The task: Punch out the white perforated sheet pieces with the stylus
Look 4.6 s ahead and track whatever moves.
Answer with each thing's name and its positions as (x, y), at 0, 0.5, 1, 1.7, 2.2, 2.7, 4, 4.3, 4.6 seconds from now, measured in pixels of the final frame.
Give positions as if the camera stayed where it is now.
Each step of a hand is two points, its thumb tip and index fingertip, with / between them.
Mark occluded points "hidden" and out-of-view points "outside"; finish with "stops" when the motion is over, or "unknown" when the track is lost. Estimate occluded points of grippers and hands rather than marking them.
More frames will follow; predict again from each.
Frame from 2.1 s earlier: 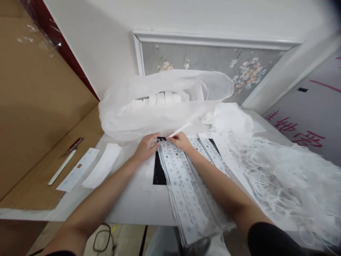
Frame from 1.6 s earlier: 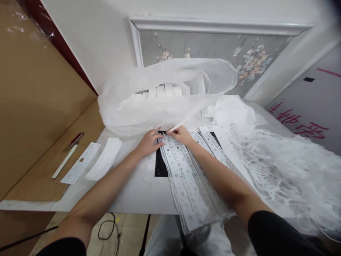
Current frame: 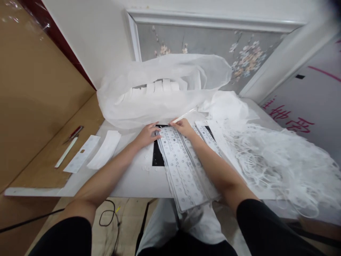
white stylus: (181, 117) (183, 119) (181, 120) (179, 121) (179, 120) (179, 121) hidden (202, 120) (192, 122)
left hand: (161, 136)/(161, 131) (161, 136)/(161, 131) (161, 136)/(162, 130) (161, 136)/(162, 130) (161, 135)/(163, 133) (162, 135)/(163, 133) (205, 120)/(198, 115) (179, 105)/(183, 111) (160, 100)/(176, 103)

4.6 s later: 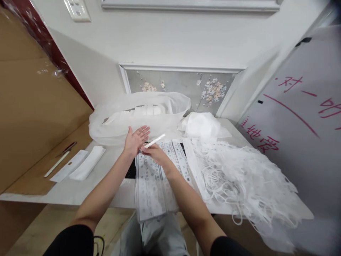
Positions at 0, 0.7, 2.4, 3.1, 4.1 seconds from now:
white stylus: (155, 141) (151, 145) (146, 152) (149, 151) (149, 151)
left hand: (130, 125)/(147, 126) (124, 126)/(144, 124) (153, 210)/(159, 216) (149, 173)/(151, 177) (148, 174)/(146, 174)
right hand: (147, 146)/(146, 146) (148, 145)/(146, 146) (140, 154)/(141, 156) stops

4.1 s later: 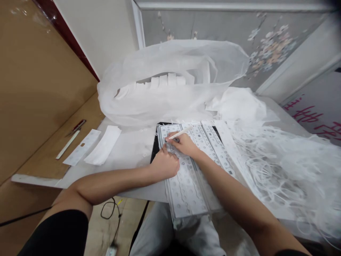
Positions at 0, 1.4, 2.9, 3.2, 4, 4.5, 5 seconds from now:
white stylus: (177, 134) (179, 135) (188, 131) (187, 132) (182, 137) (205, 124) hidden
left hand: (176, 161)/(172, 160) (176, 160)/(170, 160) (178, 160)/(178, 148) (179, 159)/(178, 148) (178, 159)/(178, 147) (178, 145)/(175, 146) (176, 138)/(171, 124)
right hand: (167, 139)/(166, 141) (168, 139)/(167, 139) (179, 136)/(177, 138) (179, 137)/(177, 138) (177, 138)/(175, 140) (191, 122)/(188, 123) unknown

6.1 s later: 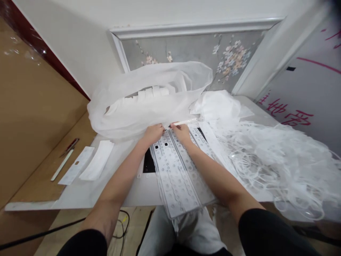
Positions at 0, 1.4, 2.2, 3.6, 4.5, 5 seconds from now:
white stylus: (182, 123) (186, 123) (175, 151) (183, 147) (191, 154) (189, 165)
left hand: (163, 131)/(164, 133) (163, 130)/(165, 130) (168, 132)/(164, 136) (171, 136)/(169, 134) stops
right hand: (172, 124)/(170, 127) (175, 121)/(174, 124) (163, 160)/(164, 162) (170, 153)/(170, 154) (177, 159)/(175, 158) (178, 159)/(176, 158)

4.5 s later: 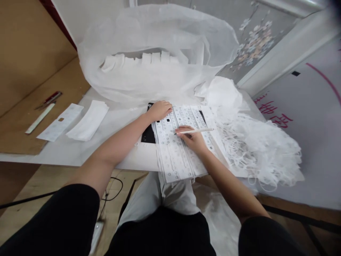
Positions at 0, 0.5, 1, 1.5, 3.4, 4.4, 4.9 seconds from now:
white stylus: (194, 131) (188, 141) (204, 126) (203, 127) (215, 125) (211, 128) (211, 129)
right hand: (178, 133)/(176, 133) (179, 134)/(176, 133) (188, 123)/(184, 128) (194, 128)/(191, 130) (206, 122)/(202, 122) (203, 129)/(201, 130) (203, 129)/(200, 130)

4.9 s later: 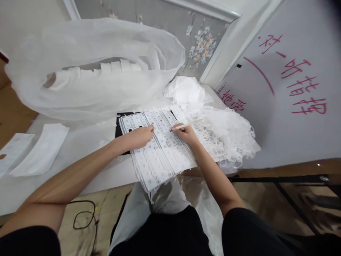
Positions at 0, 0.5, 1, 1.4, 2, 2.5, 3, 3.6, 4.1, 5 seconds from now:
white stylus: (181, 127) (180, 136) (189, 123) (202, 121) (175, 106) (163, 115) (160, 118) (158, 125) (171, 113) (165, 118)
left hand: (148, 138)/(147, 142) (153, 131)/(149, 136) (152, 123)/(147, 130) (134, 119)/(140, 112) (164, 171)/(175, 157) (162, 146)/(170, 147) (161, 144)/(167, 140) stops
right hand: (173, 129)/(172, 130) (172, 134)/(168, 133) (181, 121)/(178, 122) (195, 116)/(192, 117) (161, 116)/(161, 118) (153, 120)/(152, 123) (153, 121)/(152, 123) (153, 125)/(150, 128) (164, 116)/(163, 118) (161, 120)/(160, 122)

